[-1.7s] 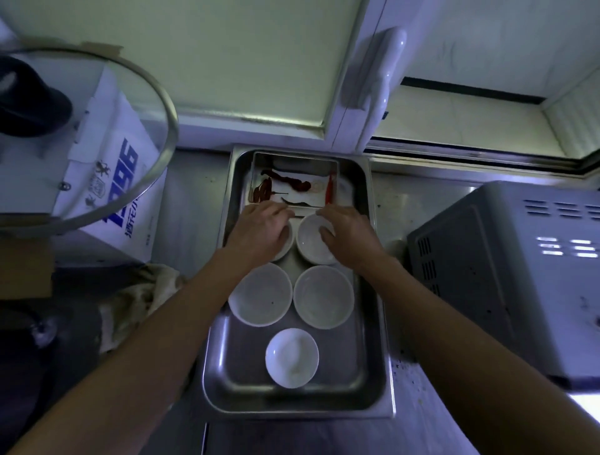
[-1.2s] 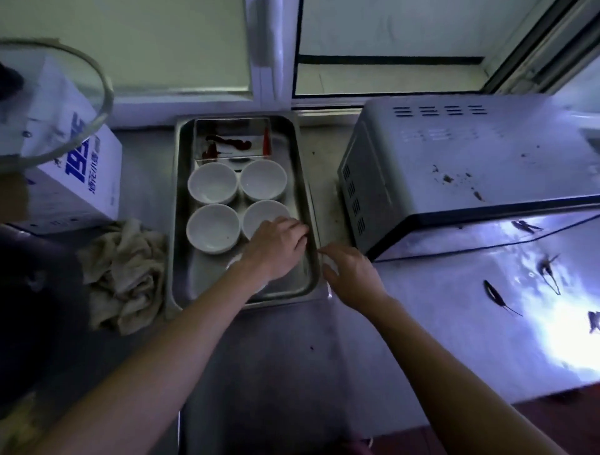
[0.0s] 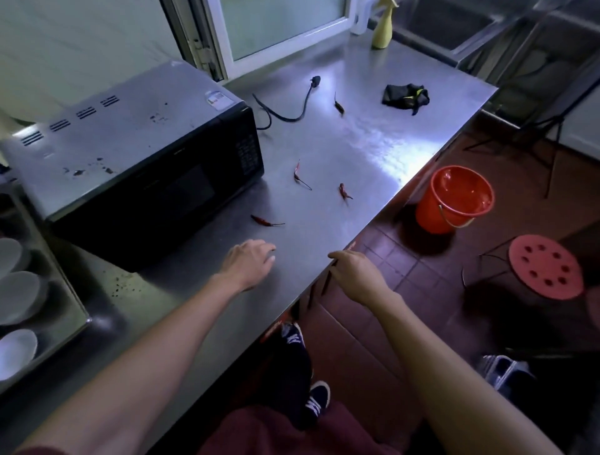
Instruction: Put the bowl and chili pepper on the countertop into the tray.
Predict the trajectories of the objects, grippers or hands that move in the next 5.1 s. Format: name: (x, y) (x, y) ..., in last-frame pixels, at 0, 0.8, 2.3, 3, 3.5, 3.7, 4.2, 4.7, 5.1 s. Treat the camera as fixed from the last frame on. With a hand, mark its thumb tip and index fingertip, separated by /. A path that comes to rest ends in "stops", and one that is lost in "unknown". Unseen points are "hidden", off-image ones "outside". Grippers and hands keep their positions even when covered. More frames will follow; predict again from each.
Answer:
dried red chili with straight stem: (262, 221) (272, 216) (237, 316) outside outside outside outside outside outside
short dried red chili: (344, 192) (344, 192) (252, 274) (133, 432) (47, 378) (41, 338) (16, 293) outside outside
left hand: (273, 254)/(273, 245) (269, 220)/(268, 217) (236, 323)/(236, 315) outside outside outside outside outside outside
right hand: (337, 268)/(331, 258) (334, 198)/(330, 195) (254, 275)/(252, 273) (134, 441)/(130, 437) (42, 388)/(39, 385) (34, 347)/(37, 343) (6, 300)/(13, 296) outside outside

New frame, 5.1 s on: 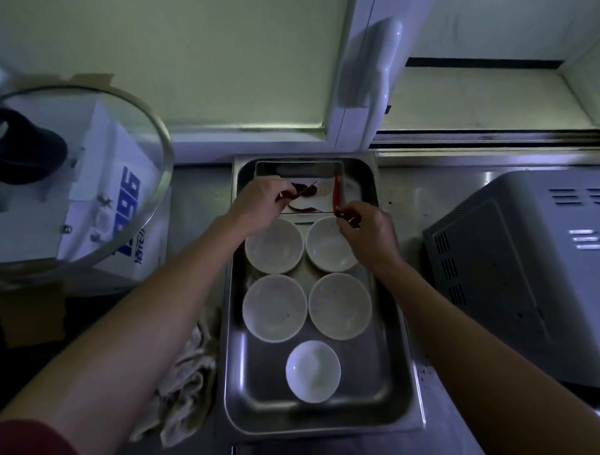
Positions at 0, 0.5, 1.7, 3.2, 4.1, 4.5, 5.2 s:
short dried red chili: (347, 215) (323, 193) hidden hidden hidden hidden hidden
left hand: (288, 203)/(295, 191) (280, 208)/(282, 206) (331, 336)/(335, 312) outside outside outside outside
right hand: (340, 220)/(339, 211) (319, 198)/(315, 189) (386, 357)/(384, 329) outside outside outside outside

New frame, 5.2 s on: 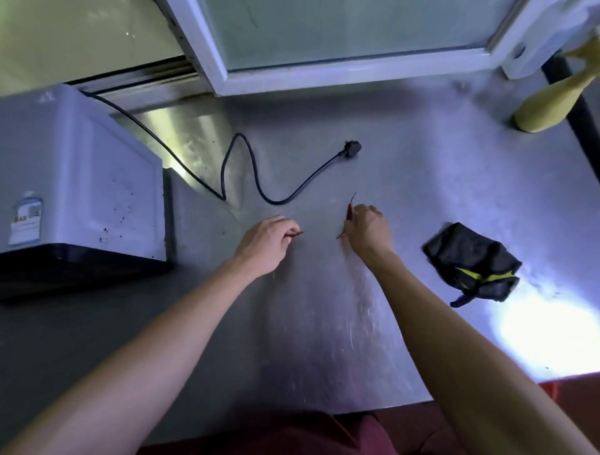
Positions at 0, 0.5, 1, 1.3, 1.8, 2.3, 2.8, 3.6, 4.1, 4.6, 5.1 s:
thin red chili with long stem: (292, 234) (255, 255) (111, 383) outside outside outside outside outside outside outside hidden
dark red chili with curved stem: (350, 214) (299, 229) (152, 346) outside outside outside outside outside outside outside outside
left hand: (286, 237)/(296, 231) (245, 261)/(254, 254) (91, 410)/(93, 407) outside outside outside outside outside outside outside outside
right hand: (352, 222)/(356, 225) (308, 229)/(310, 229) (153, 353)/(154, 347) outside outside outside outside outside outside outside outside

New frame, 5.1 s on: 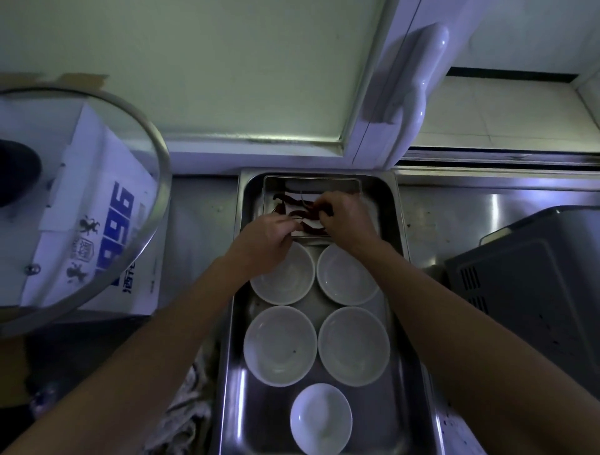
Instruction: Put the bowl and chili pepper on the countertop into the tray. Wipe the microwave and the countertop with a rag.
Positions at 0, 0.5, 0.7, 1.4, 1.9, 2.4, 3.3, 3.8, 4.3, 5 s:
left hand: (283, 235)/(294, 230) (303, 279)/(307, 258) (334, 321)/(334, 301) outside outside outside outside outside outside outside
right hand: (322, 212)/(316, 208) (347, 267)/(341, 247) (379, 329)/(370, 302) outside outside outside outside outside outside outside

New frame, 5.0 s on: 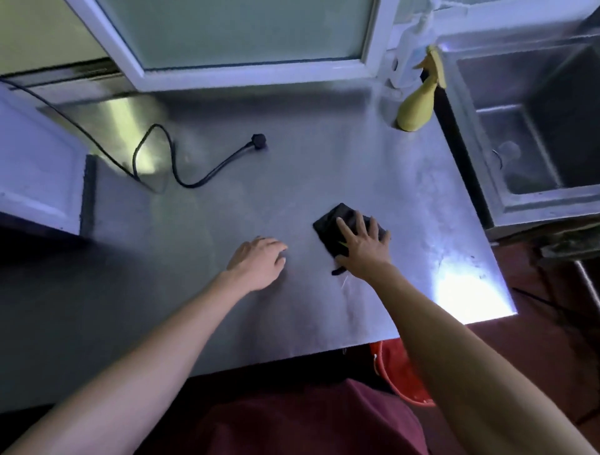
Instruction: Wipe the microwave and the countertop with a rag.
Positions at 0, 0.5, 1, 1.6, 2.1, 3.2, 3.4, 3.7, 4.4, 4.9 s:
black rag with yellow stripe: (345, 231) (328, 235) (171, 280) outside outside outside outside outside outside outside
left hand: (284, 255)/(285, 245) (275, 274)/(274, 262) (118, 339)/(122, 320) outside outside outside outside outside outside outside
right hand: (338, 257)/(341, 219) (338, 255)/(330, 228) (176, 297)/(165, 276) outside outside outside outside outside outside outside

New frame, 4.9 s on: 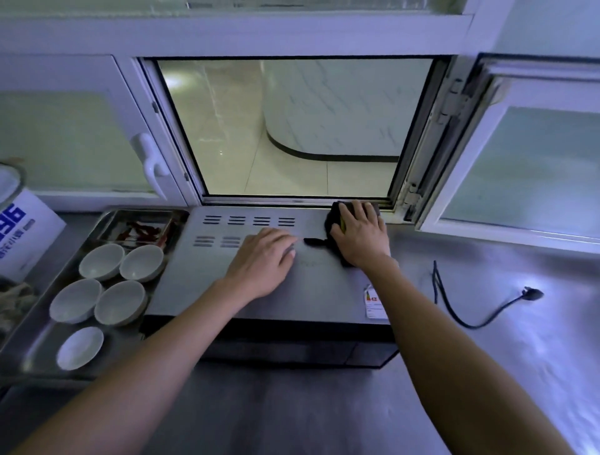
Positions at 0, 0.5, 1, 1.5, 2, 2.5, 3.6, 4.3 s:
black rag with yellow stripe: (349, 228) (338, 252) (199, 245) (201, 213) (187, 270) (217, 254) (233, 286) (264, 219)
left hand: (290, 250)/(293, 239) (253, 258)/(261, 247) (152, 255)/(166, 245) (156, 241)/(169, 234) (164, 235)/(177, 227) (181, 246)/(192, 231) (199, 247)/(214, 230) (206, 246)/(216, 238)
right hand: (335, 226)/(342, 207) (321, 253)/(330, 229) (179, 250)/(193, 225) (185, 211)/(194, 200) (167, 287)/(180, 255) (200, 262)/(214, 234) (214, 304)/(231, 274) (251, 219)/(258, 203)

